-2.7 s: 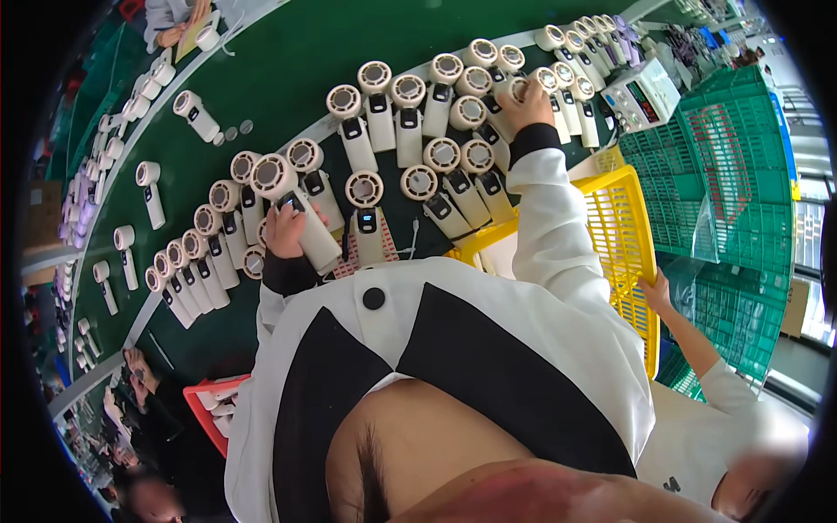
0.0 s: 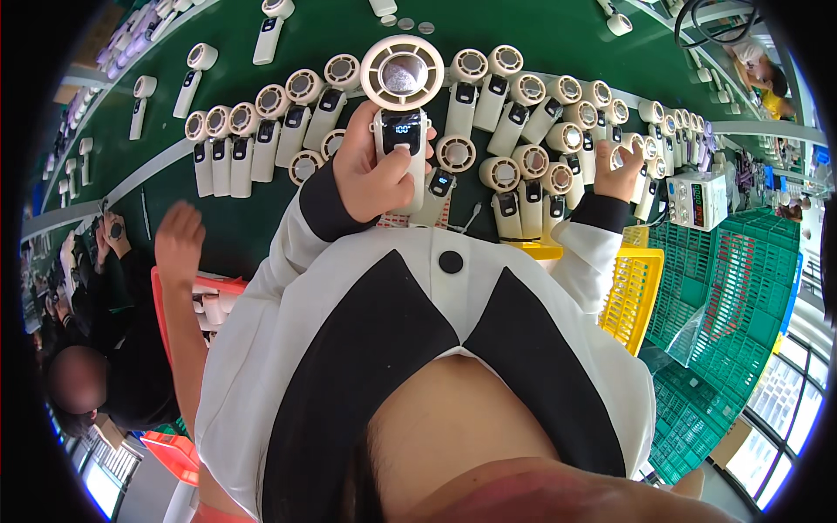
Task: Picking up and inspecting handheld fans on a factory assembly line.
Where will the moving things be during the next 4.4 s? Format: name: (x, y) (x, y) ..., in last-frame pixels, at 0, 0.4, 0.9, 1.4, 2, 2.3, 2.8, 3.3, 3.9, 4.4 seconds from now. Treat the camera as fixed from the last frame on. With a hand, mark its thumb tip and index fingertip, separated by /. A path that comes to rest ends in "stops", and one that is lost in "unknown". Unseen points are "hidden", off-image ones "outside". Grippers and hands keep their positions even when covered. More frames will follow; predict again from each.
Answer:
white handheld fan: (402, 128) (399, 123) (367, 94) (329, 85) (314, 81) (300, 68) outside outside outside outside
left hand: (401, 160)/(405, 102) (397, 158)/(400, 99) (378, 115)/(364, 75) (347, 86)/(331, 64) (326, 79)/(313, 60) (310, 71)/(301, 48) outside outside outside outside

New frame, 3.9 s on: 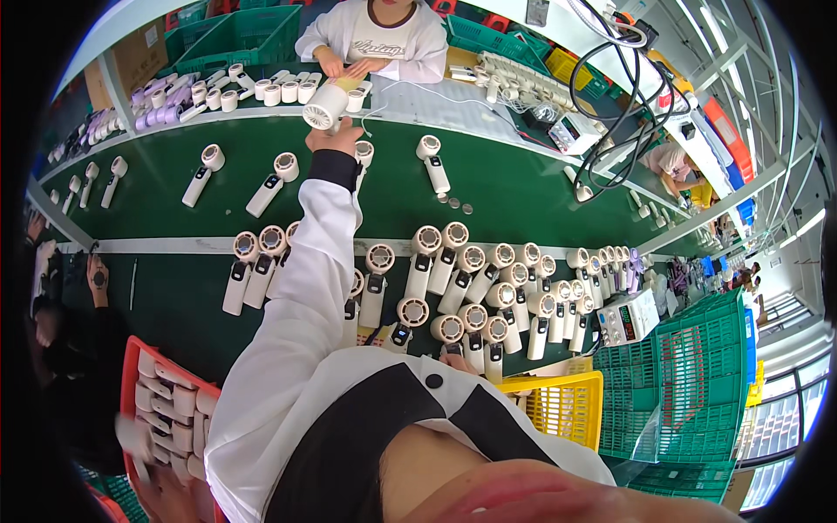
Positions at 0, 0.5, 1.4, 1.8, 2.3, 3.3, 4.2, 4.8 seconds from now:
white handheld fan: (328, 111) (326, 110) (322, 108) (320, 110) (337, 126) (240, 265) (205, 285) (212, 265)
left hand: (355, 130)/(341, 119) (353, 128)/(338, 120) (347, 127)/(327, 115) (347, 128)/(328, 116) (345, 125)/(343, 111) (243, 280)/(251, 251) (205, 295)/(208, 269) (213, 268)/(208, 266)

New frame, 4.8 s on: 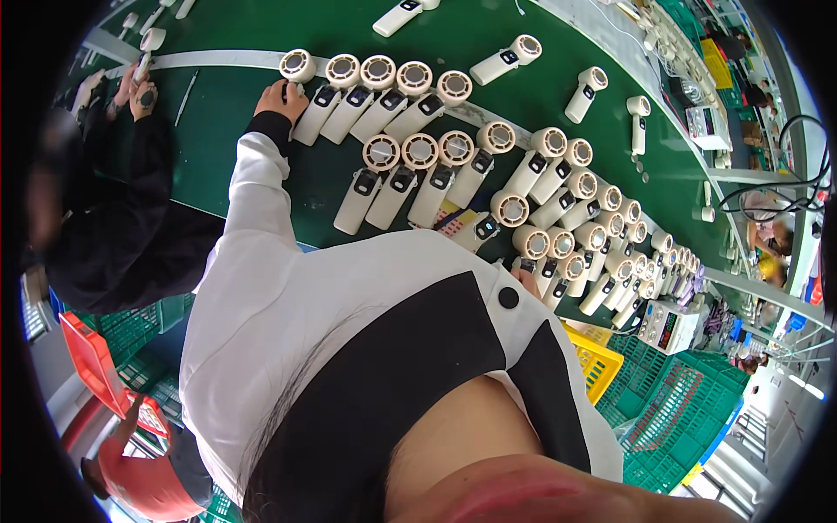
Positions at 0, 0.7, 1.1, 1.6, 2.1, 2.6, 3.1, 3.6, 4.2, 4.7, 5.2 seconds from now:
white handheld fan: (488, 226) (488, 226) (488, 226) (488, 229) (499, 215) (479, 197) (255, 93) (272, 76) (327, 92) hidden hidden
white handheld fan: (638, 123) (638, 123) (638, 123) (638, 123) (638, 123) (638, 123) (638, 123) (638, 123) (638, 123) (638, 123) (721, 194)
left hand: (291, 90)/(285, 86) (289, 106)/(283, 96) (412, 189)/(416, 183) (479, 237)/(478, 214) (467, 227)/(499, 188) (449, 207)/(469, 171) (264, 97)/(259, 94) (289, 86)/(283, 90) (488, 226)/(504, 229) (496, 149)/(511, 151) (543, 67)/(555, 70)
right hand: (512, 276)/(511, 276) (514, 275)/(513, 279) (515, 272)/(514, 279) (514, 273)/(512, 275) (513, 271)/(513, 278) (514, 273)/(513, 276) (514, 273)/(513, 275) (513, 274)/(513, 278) (526, 254)/(526, 257) (627, 159)/(627, 161) (670, 184)/(677, 193)

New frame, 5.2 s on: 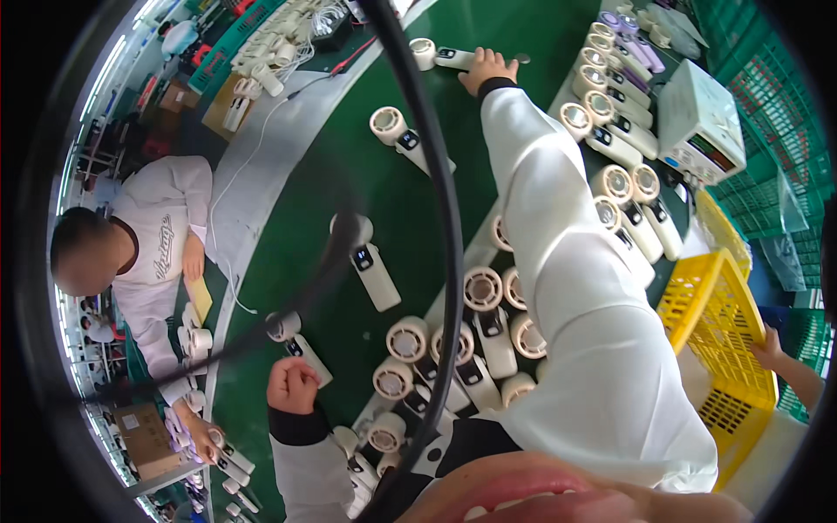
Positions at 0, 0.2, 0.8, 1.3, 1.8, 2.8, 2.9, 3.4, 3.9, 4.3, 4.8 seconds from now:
white handheld fan: (449, 58) (447, 57) (443, 101) (463, 118) (398, 463) outside outside outside outside outside outside
white handheld fan: (409, 141) (409, 141) (420, 121) (435, 145) (385, 467) outside outside outside outside stops
left hand: (300, 375)/(299, 364) (311, 379)/(311, 368) (307, 437)/(301, 424) (344, 458)/(336, 447) (413, 508)/(387, 491) outside outside outside outside outside outside
right hand: (472, 69)/(486, 54) (467, 77)/(477, 65) (433, 144)/(453, 115) (447, 183)/(472, 151) (435, 516)/(403, 522) outside outside outside outside outside outside

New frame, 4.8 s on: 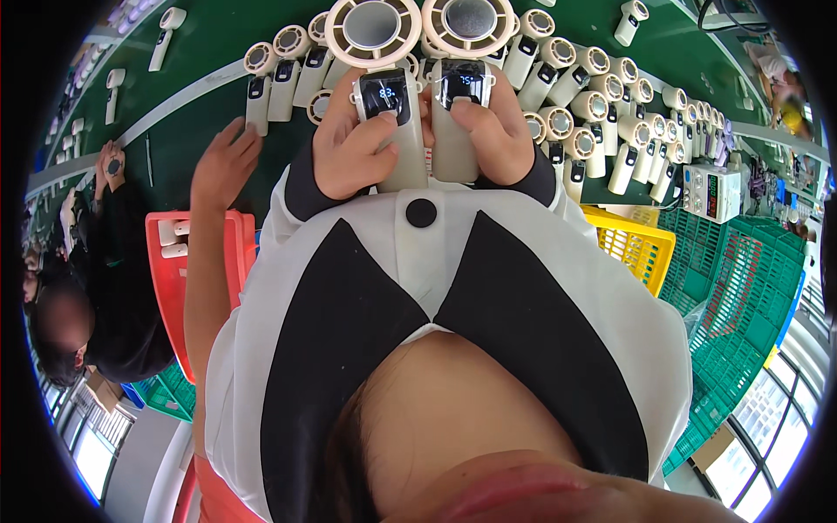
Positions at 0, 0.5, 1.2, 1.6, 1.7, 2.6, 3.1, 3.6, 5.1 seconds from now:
white handheld fan: (463, 82) (469, 78) (473, 77) (472, 71) (473, 70) (478, 61) (450, 79) (461, 87) (461, 87)
white handheld fan: (385, 93) (390, 90) (395, 91) (395, 87) (396, 87) (376, 71) (382, 60) (262, 31) (237, 83)
white handheld fan: (630, 24) (630, 24) (630, 24) (630, 24) (630, 24) (630, 24) (630, 24) (672, 46) (641, 10)
left hand: (384, 133)/(399, 67) (389, 125)/(400, 61) (381, 127)/(404, 69) (394, 123)/(400, 57) (383, 123)/(407, 66) (381, 97)/(398, 55) (372, 63)/(391, 46) (252, 24)/(269, 20) (236, 84)/(243, 72)
right hand: (462, 115)/(446, 75) (468, 109)/(449, 71) (467, 101)/(453, 65) (468, 96)/(455, 62) (468, 96)/(455, 61) (472, 87)/(463, 60) (441, 88)/(458, 92) (657, 64)/(666, 72) (645, 4)/(633, 12)

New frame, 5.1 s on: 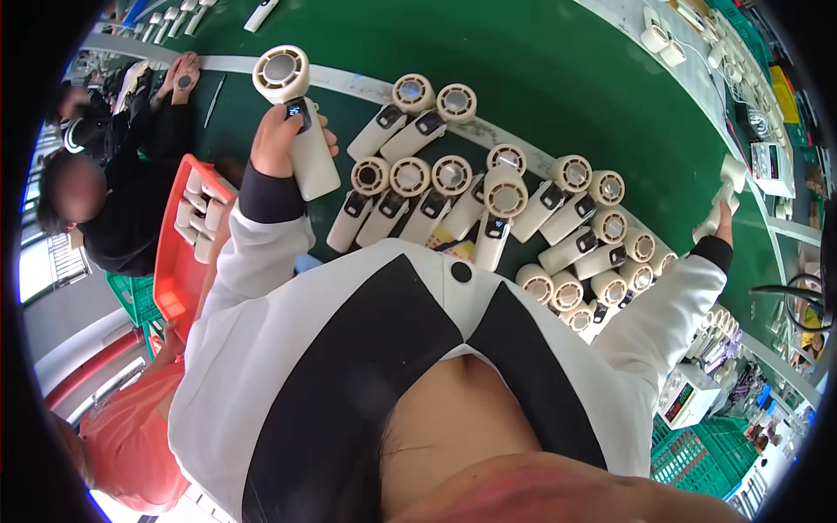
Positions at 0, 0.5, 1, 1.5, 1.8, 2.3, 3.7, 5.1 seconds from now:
white handheld fan: (298, 118) (299, 175) (442, 227) (463, 237) (458, 232) hidden hidden (453, 293)
white handheld fan: (717, 212) (632, 260) (574, 309) (553, 329) (536, 317) (519, 276) (510, 327) (536, 286)
white handheld fan: (728, 190) (670, 270) (611, 310) (576, 329) (559, 302) (484, 233) (459, 245) (437, 206)
left hand: (295, 122)/(311, 106) (296, 184)/(314, 162) (431, 237)/(444, 211) (451, 253)/(466, 232) (444, 243)/(462, 227) (463, 283)/(490, 246) (435, 298)/(481, 255) (422, 275)/(455, 213)
right hand: (725, 201)/(711, 201) (643, 320)/(622, 282) (578, 354)/(561, 316) (545, 365)/(541, 331) (523, 345)/(535, 316) (462, 303)/(489, 280) (491, 335)/(514, 293) (523, 298)/(536, 265)

